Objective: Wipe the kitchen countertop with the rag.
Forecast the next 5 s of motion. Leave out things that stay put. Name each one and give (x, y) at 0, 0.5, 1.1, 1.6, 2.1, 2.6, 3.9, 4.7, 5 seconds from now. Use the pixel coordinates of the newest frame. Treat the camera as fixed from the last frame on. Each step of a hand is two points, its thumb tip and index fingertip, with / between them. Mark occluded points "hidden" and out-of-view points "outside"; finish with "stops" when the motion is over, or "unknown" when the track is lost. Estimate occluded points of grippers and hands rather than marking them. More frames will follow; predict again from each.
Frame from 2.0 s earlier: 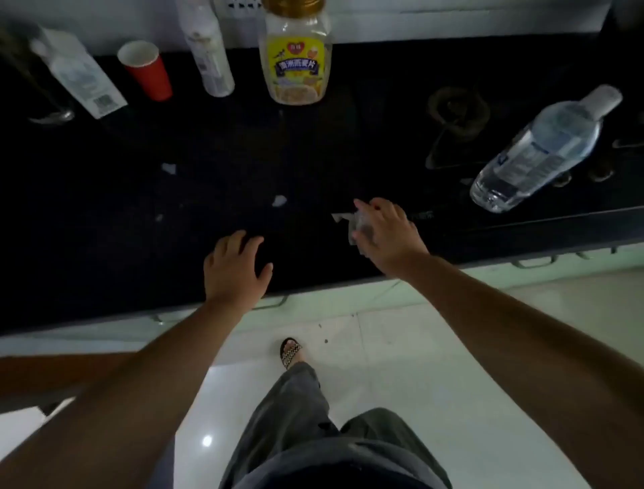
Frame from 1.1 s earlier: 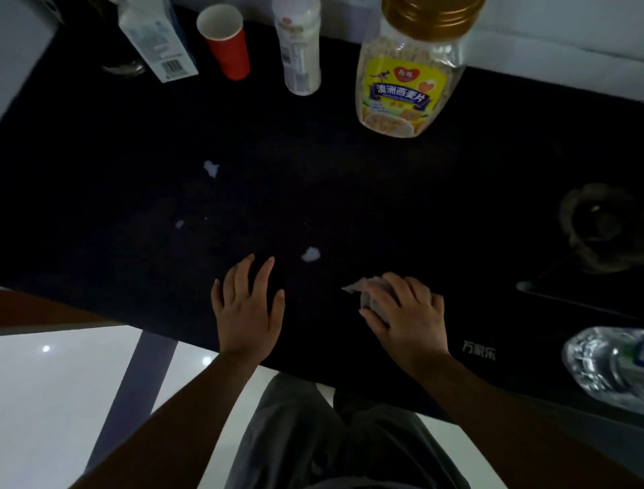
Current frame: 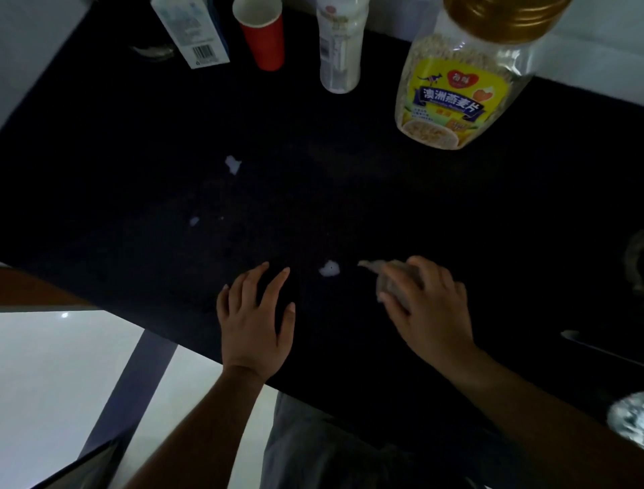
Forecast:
crumpled gray rag: (392, 281) (370, 271) (376, 263) (323, 269) (318, 250) (308, 201) (282, 227) (248, 128) (238, 175)
left hand: (289, 302)/(282, 270) (289, 302)/(282, 270) (291, 303)/(285, 270) (271, 280)/(279, 247) (271, 281)/(279, 248) (271, 279)/(279, 247) (197, 214)/(202, 189) (171, 179)/(184, 154) (172, 181)/(184, 155)
right hand: (383, 295)/(384, 269) (367, 288)/(367, 257) (372, 280)/(373, 243) (314, 280)/(327, 257) (307, 264)/(325, 248) (303, 216)/(315, 196) (274, 240)/(289, 221) (241, 133)/(263, 126) (226, 181)/(248, 168)

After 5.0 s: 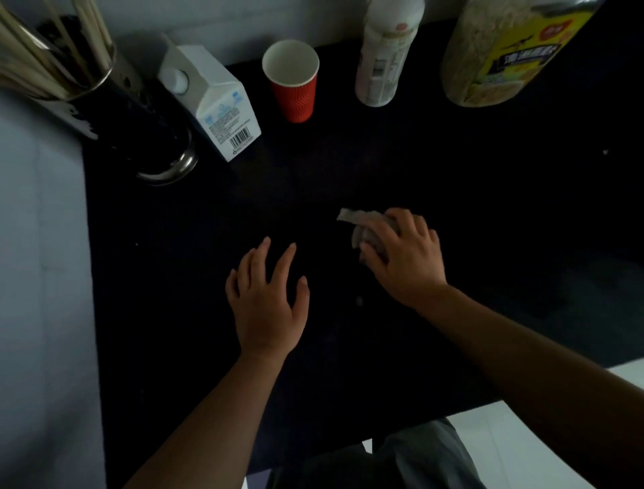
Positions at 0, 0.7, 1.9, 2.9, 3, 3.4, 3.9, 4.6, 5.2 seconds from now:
crumpled gray rag: (367, 231) (381, 225) (306, 270) (205, 258) (160, 245) (262, 334) (333, 320) (428, 221) (433, 260)
left hand: (301, 280)/(289, 248) (300, 277)/(287, 247) (303, 368)/(281, 337) (203, 383)/(185, 352) (203, 383)/(185, 353) (205, 385)/(187, 353) (274, 343)/(250, 317) (355, 280)/(337, 253) (357, 280)/(338, 253)
right hand: (364, 244)/(369, 219) (380, 232)/(379, 209) (310, 281)/(305, 256) (206, 269)/(212, 244) (159, 251)/(165, 228) (269, 356)/(260, 326) (338, 336)/(330, 312) (428, 227)/(426, 209) (433, 274)/(429, 250)

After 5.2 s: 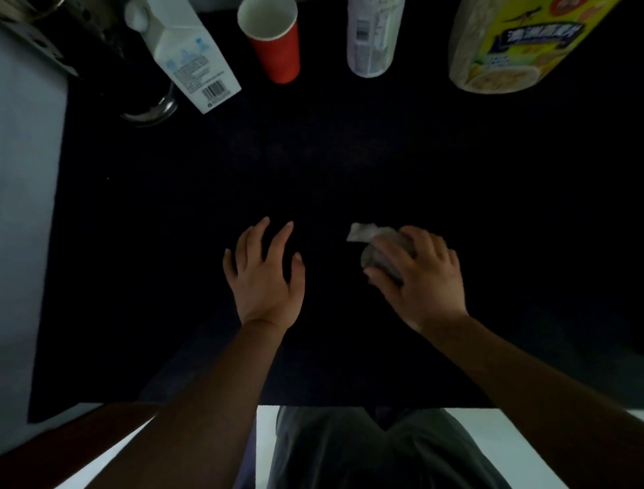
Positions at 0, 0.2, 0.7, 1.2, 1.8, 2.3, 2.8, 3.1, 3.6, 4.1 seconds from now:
crumpled gray rag: (379, 252) (404, 221) (371, 354) outside outside outside hidden outside hidden hidden
left hand: (295, 255)/(288, 225) (296, 256)/(289, 225) (285, 283)/(287, 242) outside outside outside outside outside unknown
right hand: (373, 266)/(381, 241) (391, 228)/(408, 209) (352, 363)/(377, 332) outside outside outside unknown

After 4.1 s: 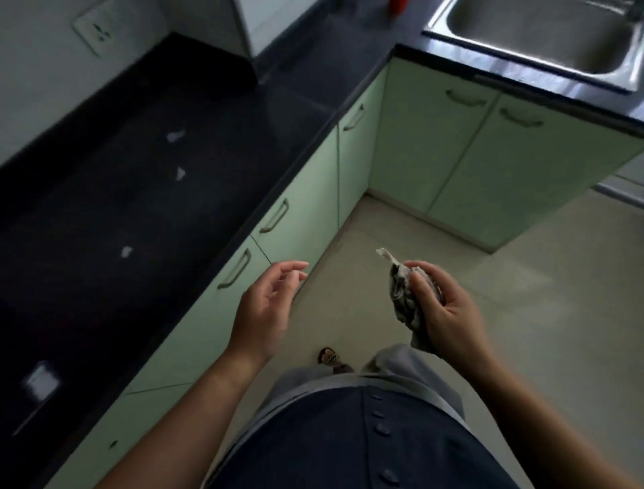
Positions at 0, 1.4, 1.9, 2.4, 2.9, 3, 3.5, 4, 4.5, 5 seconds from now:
crumpled gray rag: (408, 297) (64, 324) (63, 312) (43, 284) (3, 252) (26, 265) outside (7, 228) (23, 196) (44, 196)
left hand: (292, 274)/(311, 268) (24, 343)/(19, 334) (26, 336)/(7, 326) (16, 329)/outside outside outside outside outside (46, 258)/(30, 252) (45, 257)/(30, 252)
right hand: (409, 275)/(397, 271) (61, 328)/(67, 316) (63, 320)/(66, 305) (41, 291)/(42, 275) (5, 259)/(9, 243) (21, 271)/(27, 256) outside (7, 233)/(11, 217) (21, 198)/(28, 183) (41, 197)/(43, 183)

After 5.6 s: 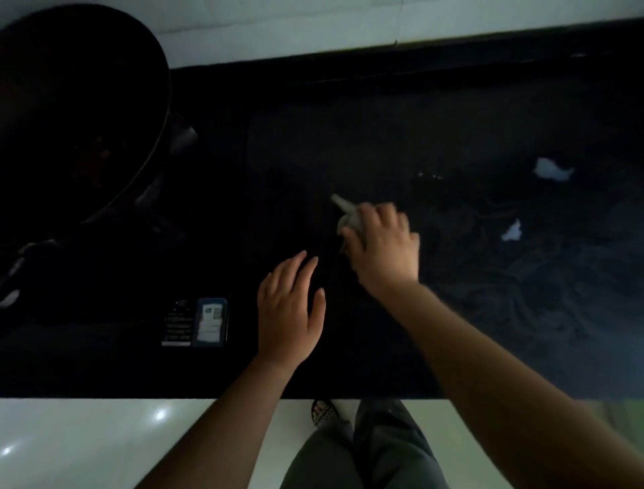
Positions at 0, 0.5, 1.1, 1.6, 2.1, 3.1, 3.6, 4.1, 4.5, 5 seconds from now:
crumpled gray rag: (350, 220) (390, 233) (384, 276) (410, 166) (402, 136) (442, 264) (509, 300) (531, 312) (483, 232) (560, 250)
left hand: (320, 290)/(313, 261) (321, 288)/(314, 257) (322, 290)/(315, 260) (376, 202)/(367, 172) (379, 195)/(367, 176) (383, 202)/(376, 180) (435, 294)/(432, 267) (434, 295)/(433, 268) (434, 294)/(432, 267) (503, 235)/(488, 212)
right hand: (347, 228)/(361, 207) (384, 237)/(408, 217) (381, 286)/(401, 259) (409, 171)/(424, 152) (402, 143)/(415, 125) (443, 275)/(451, 251) (508, 308)/(530, 283) (525, 316)/(551, 294) (480, 236)/(501, 212) (561, 258)/(572, 233)

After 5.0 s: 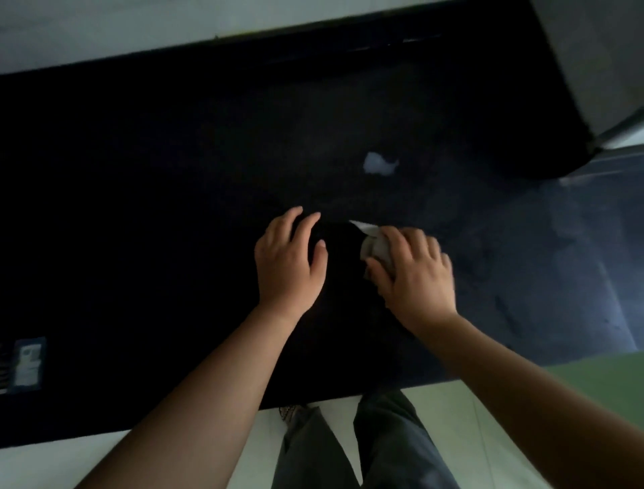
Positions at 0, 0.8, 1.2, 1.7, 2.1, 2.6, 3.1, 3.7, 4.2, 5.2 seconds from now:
crumpled gray rag: (375, 248) (367, 136) (376, 124) (335, 109) (336, 108) (373, 126) (460, 100) (472, 92) (491, 194) (465, 245)
left hand: (320, 240)/(314, 216) (336, 209)/(326, 186) (337, 207)/(327, 179) (272, 168)/(261, 144) (272, 169)/(261, 145) (284, 160)/(282, 138) (375, 130)/(373, 108) (377, 131)/(375, 108) (398, 146)/(393, 125) (403, 236)/(396, 210)
right hand: (373, 258)/(388, 229) (366, 138)/(382, 119) (374, 126)/(392, 107) (332, 111)/(353, 94) (331, 109)/(352, 92) (369, 128)/(389, 110) (456, 100)/(482, 86) (470, 95)/(493, 81) (491, 197)/(505, 177) (464, 251)/(474, 228)

